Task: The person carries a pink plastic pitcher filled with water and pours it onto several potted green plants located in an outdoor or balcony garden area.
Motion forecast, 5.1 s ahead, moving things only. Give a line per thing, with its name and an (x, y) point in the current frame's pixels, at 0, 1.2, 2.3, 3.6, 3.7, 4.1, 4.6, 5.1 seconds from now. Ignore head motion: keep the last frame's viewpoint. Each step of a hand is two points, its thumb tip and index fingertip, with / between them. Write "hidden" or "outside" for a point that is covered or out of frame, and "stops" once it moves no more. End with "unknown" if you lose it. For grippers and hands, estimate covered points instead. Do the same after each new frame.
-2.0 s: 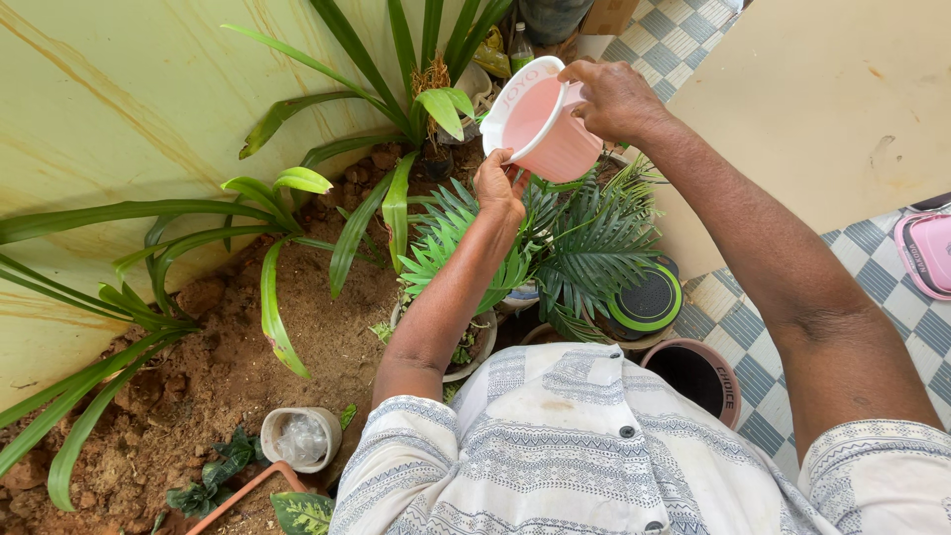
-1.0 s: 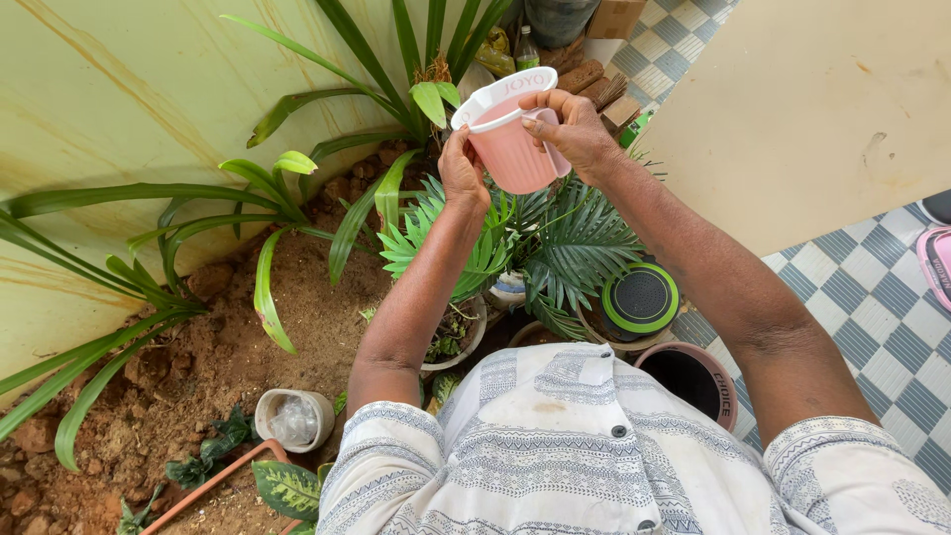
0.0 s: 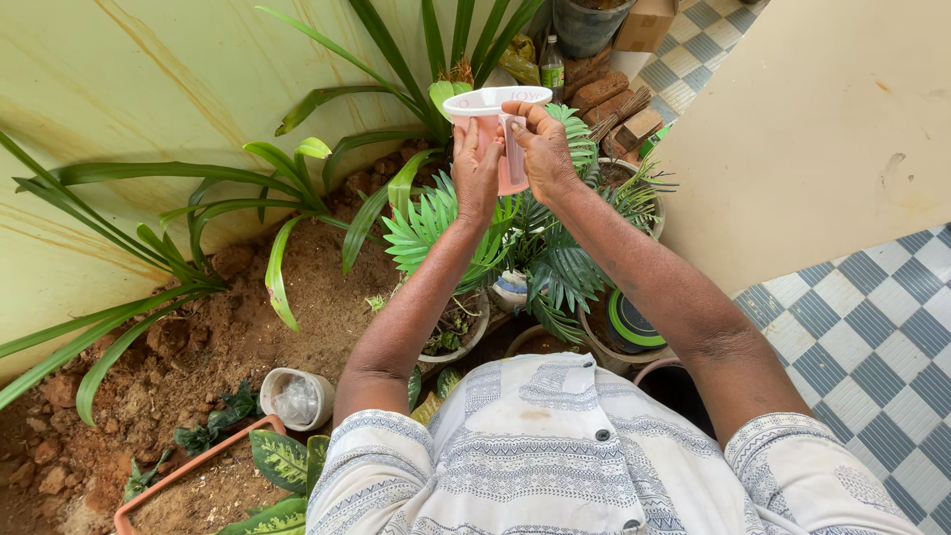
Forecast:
pink plastic pitcher with white rim: (498, 137) (467, 135) (429, 135) stops
left hand: (500, 140)/(470, 114) (449, 142)/(426, 115) (393, 123)/(382, 117) (383, 126)/(383, 109) (386, 124)/(385, 108) (391, 121)/(391, 103) (394, 118)/(391, 103) (398, 119)/(399, 100)
right hand: (513, 121)/(504, 108) (455, 132)/(446, 111) (448, 159)/(453, 140) (434, 171)/(445, 158) stops

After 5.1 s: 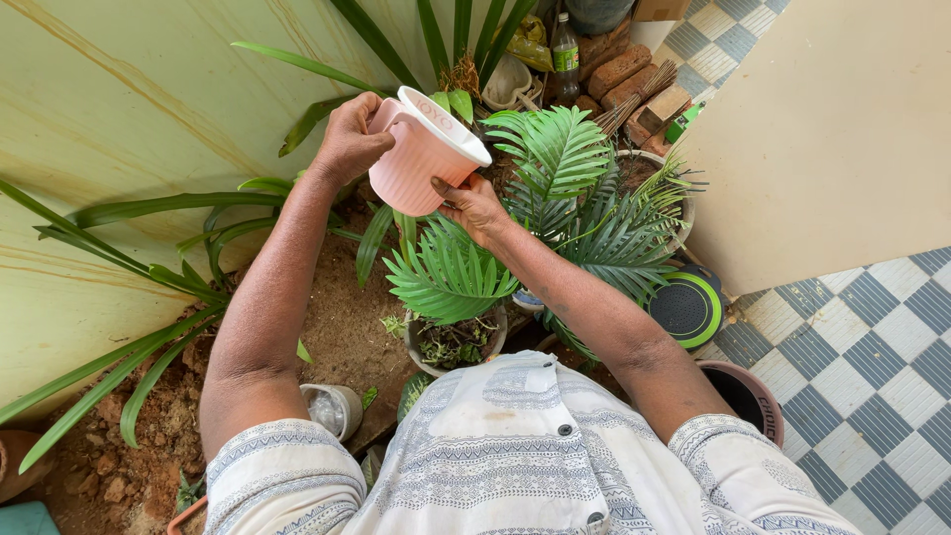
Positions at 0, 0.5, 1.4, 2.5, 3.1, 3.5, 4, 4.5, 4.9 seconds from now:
left hand: (388, 139)/(388, 119) (393, 136)/(389, 118) (393, 138)/(391, 118) (400, 137)/(398, 118) (396, 145)/(396, 126) (398, 145)/(400, 125) (401, 143)/(400, 123) (405, 141)/(402, 120) (405, 140)/(407, 118)

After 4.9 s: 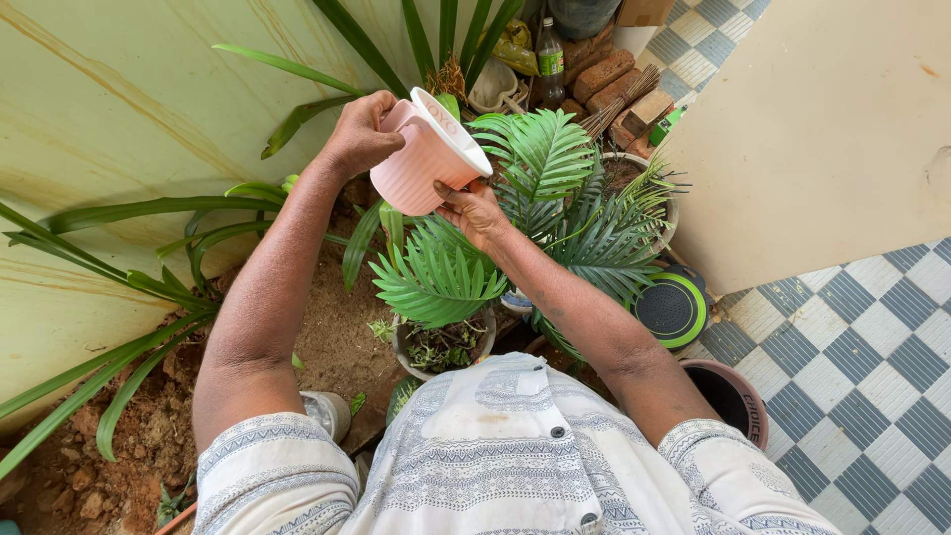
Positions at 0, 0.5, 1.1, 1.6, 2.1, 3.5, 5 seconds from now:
left hand: (396, 139)/(398, 117) (397, 136)/(397, 116) (400, 137)/(400, 115) (401, 134)/(403, 110) (403, 134)/(404, 109) (411, 141)/(409, 121) (416, 136)/(418, 111)

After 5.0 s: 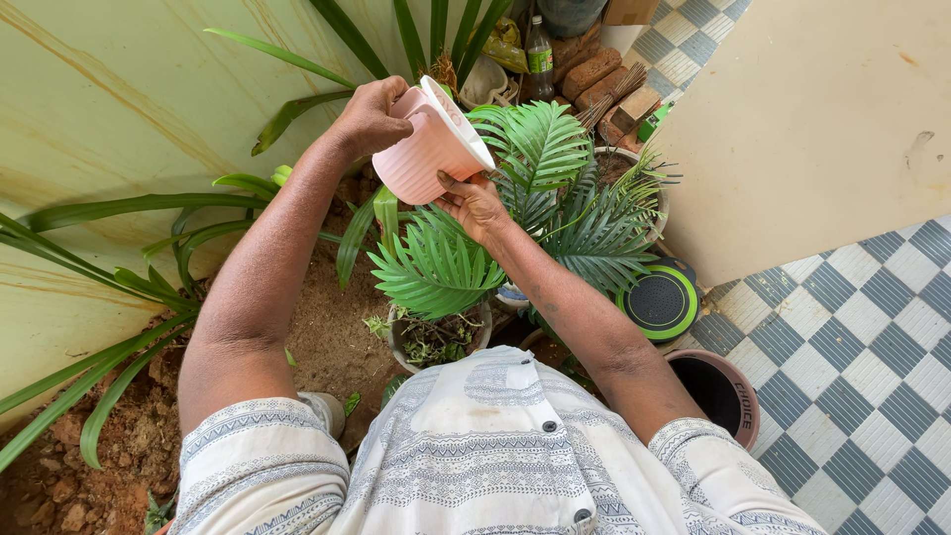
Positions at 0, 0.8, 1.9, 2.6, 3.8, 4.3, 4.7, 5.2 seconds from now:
pink plastic pitcher with white rim: (428, 141) (428, 140) (443, 143) (461, 149) (484, 157) (486, 154) (491, 156) (500, 152)
left hand: (404, 127)/(406, 103) (407, 124)/(409, 100) (405, 138)/(406, 116) (427, 149)/(425, 133) (456, 164)/(448, 145) (463, 164)/(453, 146) (478, 165)/(463, 147) (493, 170)/(479, 157)
right hand: (443, 176)/(446, 165) (443, 175)/(445, 164) (451, 179)/(460, 163) (473, 177)/(488, 155) (493, 171)/(522, 144) (481, 175)/(518, 145) (477, 169)/(492, 159) (476, 167)/(485, 159)

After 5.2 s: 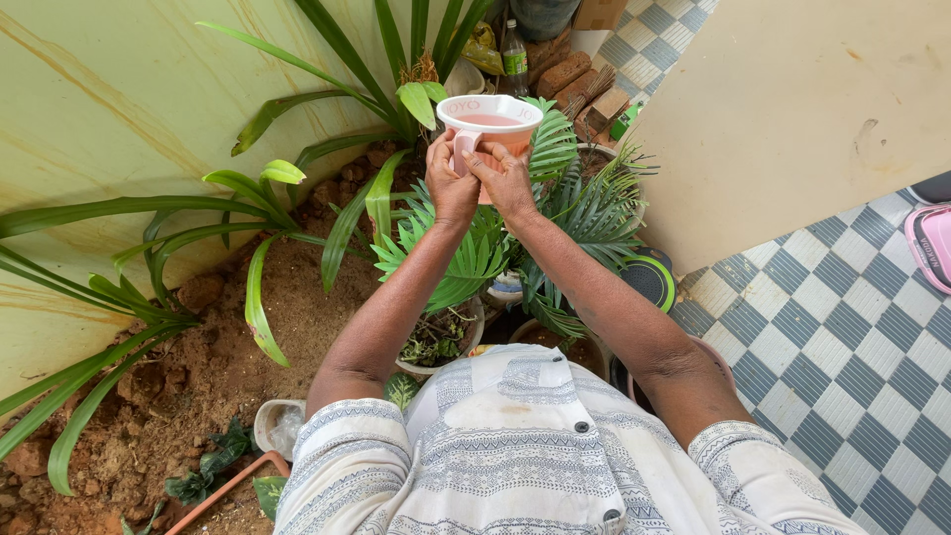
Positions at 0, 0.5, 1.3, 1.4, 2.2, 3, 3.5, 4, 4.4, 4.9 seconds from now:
pink plastic pitcher with white rim: (489, 141) (488, 136) (492, 129) (495, 128) (498, 133) (508, 134) (519, 129) (534, 126) (554, 120) (568, 113)
left hand: (482, 160)/(467, 147) (490, 162)/(472, 145) (498, 178)/(479, 137) (501, 176)/(477, 134) (497, 152)/(459, 123) (510, 147)/(464, 115) (519, 147)/(484, 110) (534, 151)/(508, 111) (558, 149)/(522, 108) (573, 145)/(536, 107)
right hand: (466, 157)/(473, 149) (472, 158)/(471, 161) (494, 154)/(487, 141) (501, 150)/(494, 140) (528, 142)/(516, 144) (551, 140)/(539, 139) (572, 130)/(561, 133) (593, 119)/(581, 117) (614, 106)/(604, 108) (629, 88)/(619, 92)

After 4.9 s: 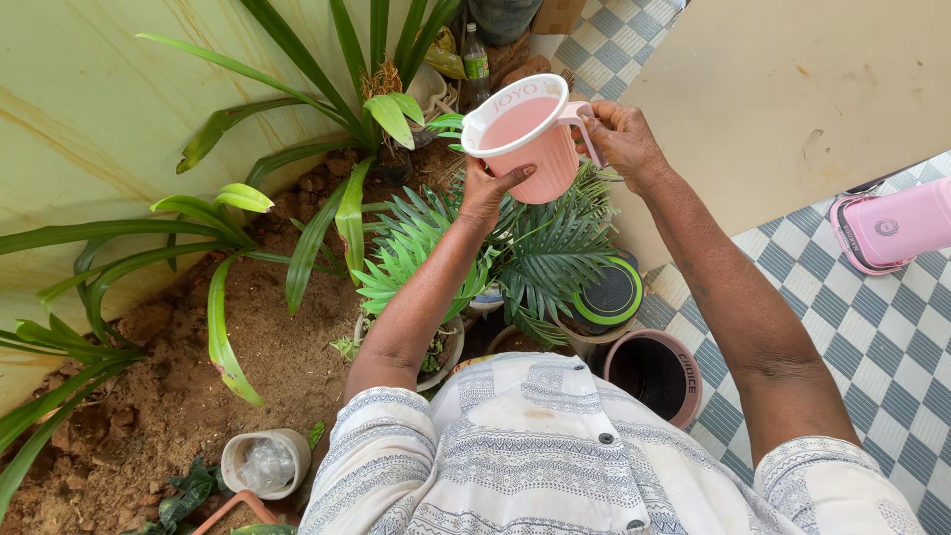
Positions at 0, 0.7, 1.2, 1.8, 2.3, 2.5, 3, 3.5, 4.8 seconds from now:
pink plastic pitcher with white rim: (525, 138) (539, 132) stops
left hand: (531, 171)/(491, 131) (546, 165)/(509, 129) (544, 161)/(509, 130) (544, 162)/(515, 131) (544, 160)/(518, 131) (544, 160)/(517, 130) (545, 161)/(521, 132) (545, 163)/(523, 134) (544, 166)/(521, 141)
right hand: (584, 116)/(573, 118) (594, 98)/(585, 104) (588, 92)/(581, 100) (582, 90)/(575, 96) (581, 84)/(575, 92) (580, 84)/(574, 90) (578, 85)/(573, 90) (576, 85)/(572, 92) (572, 93)/(569, 98)

